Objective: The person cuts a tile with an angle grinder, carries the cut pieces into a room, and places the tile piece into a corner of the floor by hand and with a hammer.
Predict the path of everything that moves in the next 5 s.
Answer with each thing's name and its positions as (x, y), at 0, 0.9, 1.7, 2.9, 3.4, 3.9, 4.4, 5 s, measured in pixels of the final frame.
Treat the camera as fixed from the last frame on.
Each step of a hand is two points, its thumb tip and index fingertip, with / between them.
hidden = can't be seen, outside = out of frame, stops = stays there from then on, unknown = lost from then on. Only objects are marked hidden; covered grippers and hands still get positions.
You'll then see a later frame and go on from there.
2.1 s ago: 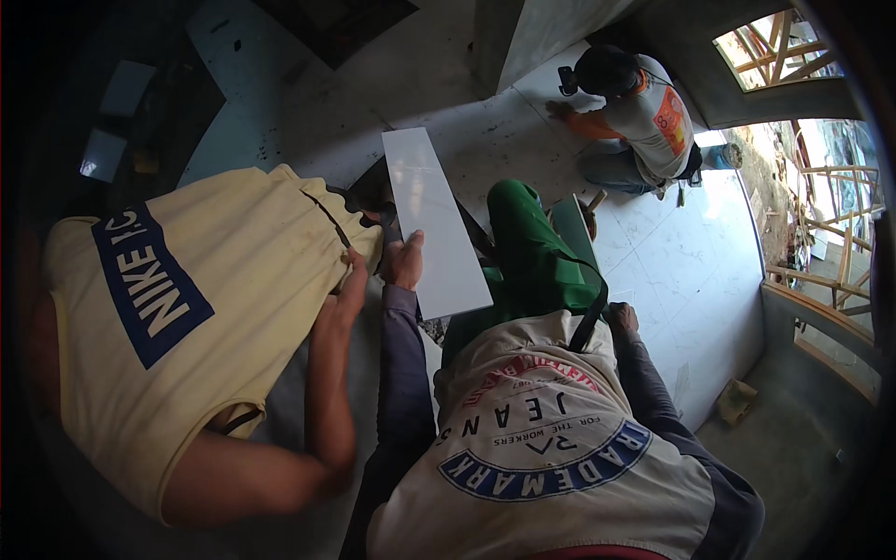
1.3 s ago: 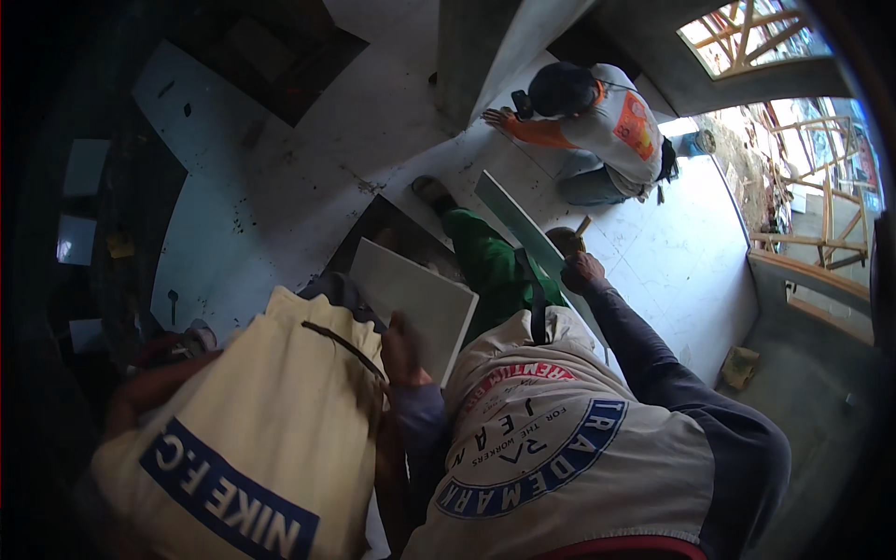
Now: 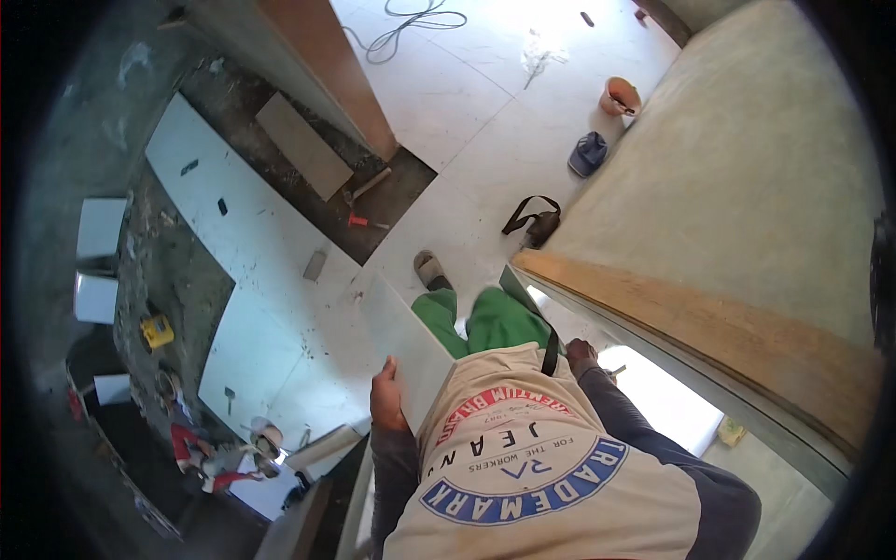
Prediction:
white cut tile strip: (406, 343) (469, 49) outside outside outside outside outside outside
white cut tile strip: (525, 297) (550, 193) (540, 55) outside outside outside outside outside
left hand: (387, 352)/(406, 344) (452, 43)/(459, 57) outside outside outside outside outside outside
right hand: (559, 355)/(569, 349) (541, 230)/(547, 240) (543, 65)/(550, 72) outside outside outside outside outside

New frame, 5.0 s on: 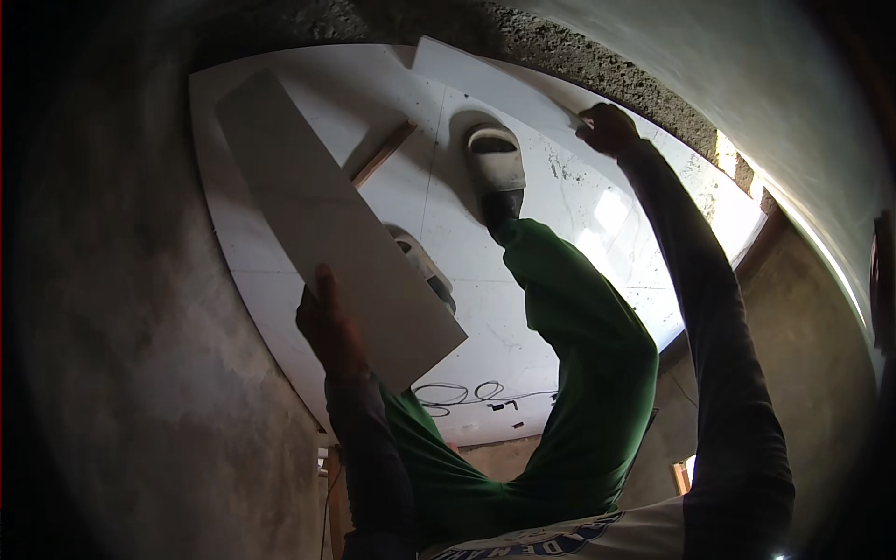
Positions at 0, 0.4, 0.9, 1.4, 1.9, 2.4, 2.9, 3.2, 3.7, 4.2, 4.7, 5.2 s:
white cut tile strip: (329, 228) (317, 191) (292, 173) (287, 162) (299, 174) (339, 133) (339, 119) (344, 107) (359, 97) (375, 69) (389, 53) (395, 51)
white cut tile strip: (525, 101) (492, 75) (496, 69) (507, 71) (496, 66) (496, 66) (496, 69) (495, 69) (560, 102) (592, 126) (592, 118) (589, 116)
left hand: (320, 265)/(335, 262) (290, 211)/(308, 210) (262, 180)/(272, 171) (264, 175)/(272, 169) (278, 192)/(281, 181) (340, 162)/(334, 167) (354, 154)/(372, 146) (359, 144)/(378, 132) (380, 128)/(397, 116) (398, 86)/(408, 77) (410, 71)/(414, 64) (420, 67)/(419, 60)
right hand: (579, 131)/(580, 115) (558, 94)/(553, 85) (537, 72)/(550, 60) (608, 110)/(621, 107) (604, 126)/(628, 130) (440, 119)/(440, 115) (474, 82)/(477, 31) (478, 88)/(474, 35) (541, 120)/(542, 67) (571, 141)/(577, 95) (571, 126)/(581, 83) (577, 120)/(580, 78)

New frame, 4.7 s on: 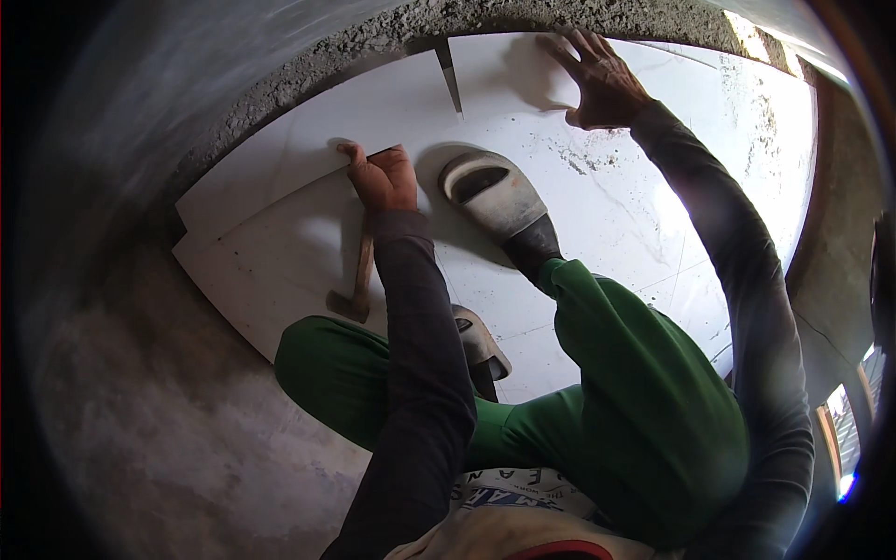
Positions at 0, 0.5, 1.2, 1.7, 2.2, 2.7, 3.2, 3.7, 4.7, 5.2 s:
white cut tile strip: (311, 140) (311, 136) (306, 145) (310, 174) (322, 222) (316, 261) (321, 276) (325, 267) stops
white cut tile strip: (591, 74) (587, 74) (594, 74) (586, 67) (550, 72) (433, 89) (431, 88) (452, 76) (325, 118) (247, 142)
left hand: (345, 144)/(346, 134) (348, 136)/(345, 128) (359, 133)/(361, 124) (353, 178)/(362, 156) (330, 240)/(349, 199) (323, 273)/(335, 235) (334, 277)/(357, 253) (359, 263)/(388, 261) (278, 174)/(284, 162) (225, 201)/(225, 199)
right hand: (572, 100)/(545, 38) (574, 88)/(541, 32) (582, 104)/(545, 43) (580, 101)/(542, 38) (528, 106)/(491, 41) (382, 150)/(337, 98) (579, 32)/(591, 30) (607, 13)/(600, 19) (477, 35)/(469, 28) (355, 32)/(349, 37)

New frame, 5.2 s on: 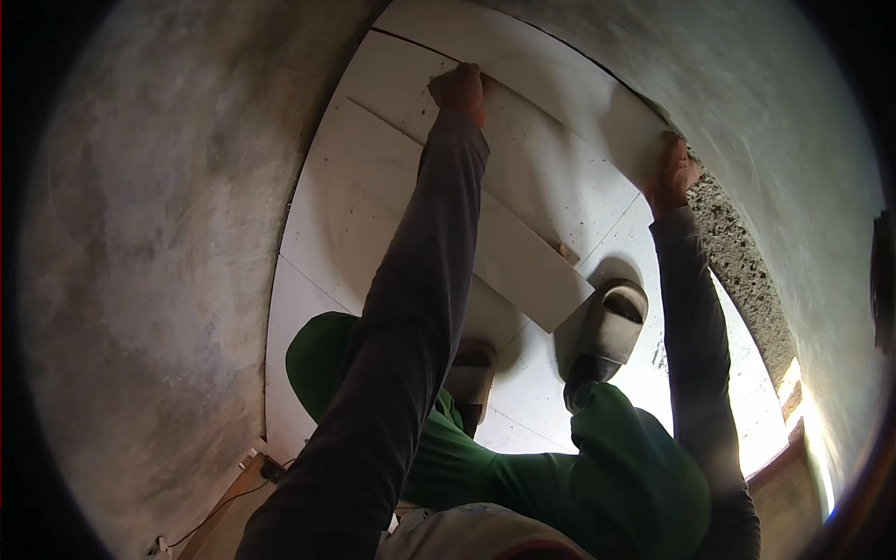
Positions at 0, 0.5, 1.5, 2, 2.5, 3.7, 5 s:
white cut tile strip: (539, 73) (557, 80) (546, 74) (561, 75) (552, 75) (540, 72) (554, 77)
left hand: (477, 73)/(474, 71) (490, 67)/(492, 67) (512, 82)/(496, 68) (534, 96)/(515, 72) (540, 100)/(509, 73) (534, 100)/(500, 71) (352, 130)/(332, 118)
right hand: (674, 141)/(663, 132) (682, 144)/(674, 143) (672, 138)/(667, 130) (680, 144)/(670, 137) (680, 147)/(669, 141) (668, 148)/(661, 145) (589, 289)/(584, 297)

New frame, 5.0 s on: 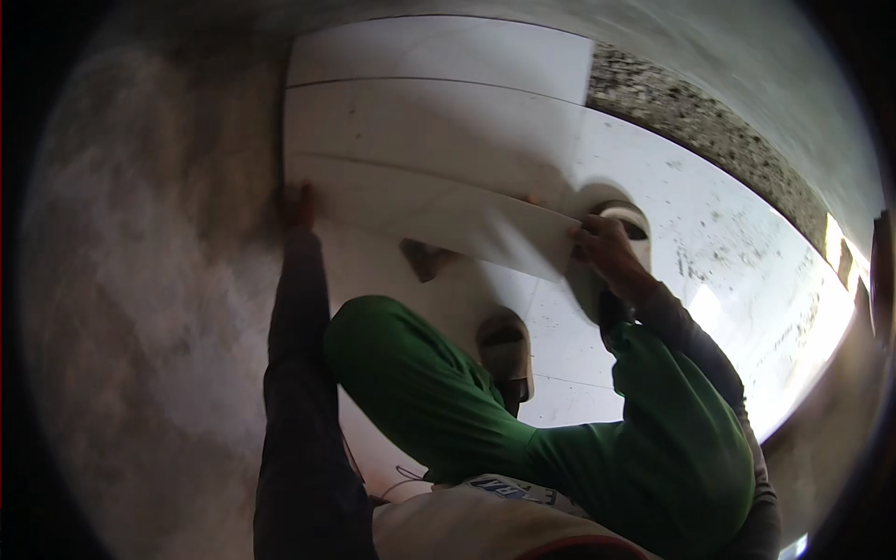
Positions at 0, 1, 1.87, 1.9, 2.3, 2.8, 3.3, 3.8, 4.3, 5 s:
white cut tile strip: (441, 213) (684, 141) (700, 141) (701, 140) (696, 136) (695, 133) (698, 132) (691, 126) (699, 129) (710, 137)
left hand: (306, 183)/(286, 181) (562, 84)/(554, 82) (639, 138)/(639, 141) (639, 137)/(639, 139) (633, 129)/(632, 130) (636, 125)/(637, 127) (616, 122)/(612, 120) (589, 100)/(583, 76) (587, 101)/(586, 78) (594, 109)/(592, 83)
right hand: (572, 229)/(573, 239) (803, 216)/(794, 213) (807, 193)/(801, 192) (806, 192)/(800, 190) (810, 190)/(802, 184) (805, 186)/(797, 181) (802, 190)/(796, 188) (791, 181)/(788, 184) (786, 186)/(784, 191) (790, 204)/(786, 205)

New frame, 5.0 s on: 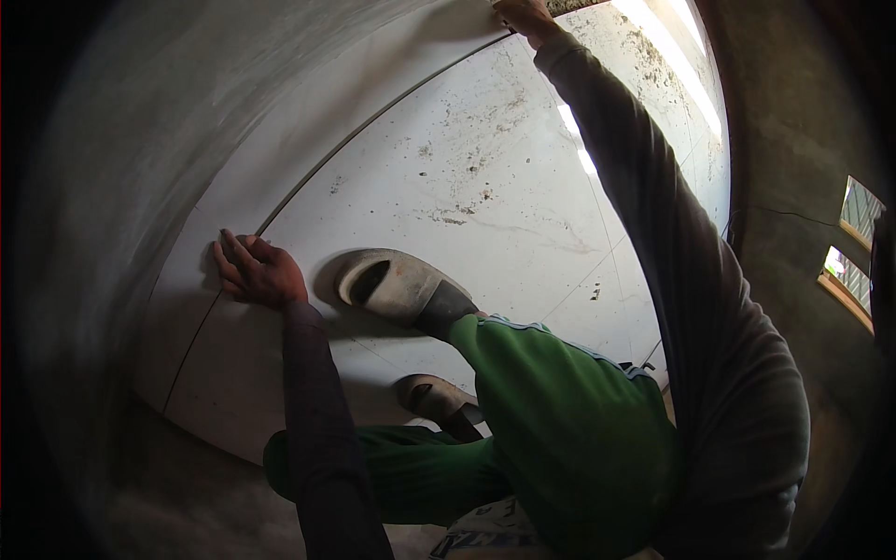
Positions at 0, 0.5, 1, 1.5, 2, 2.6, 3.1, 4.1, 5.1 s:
white cut tile strip: (343, 95) (340, 90) (300, 120) (322, 115) (346, 130) (315, 162) stops
white cut tile strip: (175, 308) (175, 308) (175, 308) (175, 308) (175, 308) (175, 308) (175, 308) (161, 305) (190, 344)
left hand: (251, 238)/(228, 229) (249, 240)/(228, 230) (239, 252)/(220, 244) (247, 246)/(248, 241) (270, 261)/(282, 249) (220, 324)/(224, 317) (213, 310)/(220, 293) (194, 286)/(206, 279) (225, 332)/(227, 324)
right hand: (496, 5)/(494, 11) (499, 1)/(496, 7) outside/(468, 7) outside (495, 11)/(510, 18) (341, 85)/(332, 80) (210, 233)/(207, 231) (212, 168)/(224, 164) (216, 242)/(220, 237)

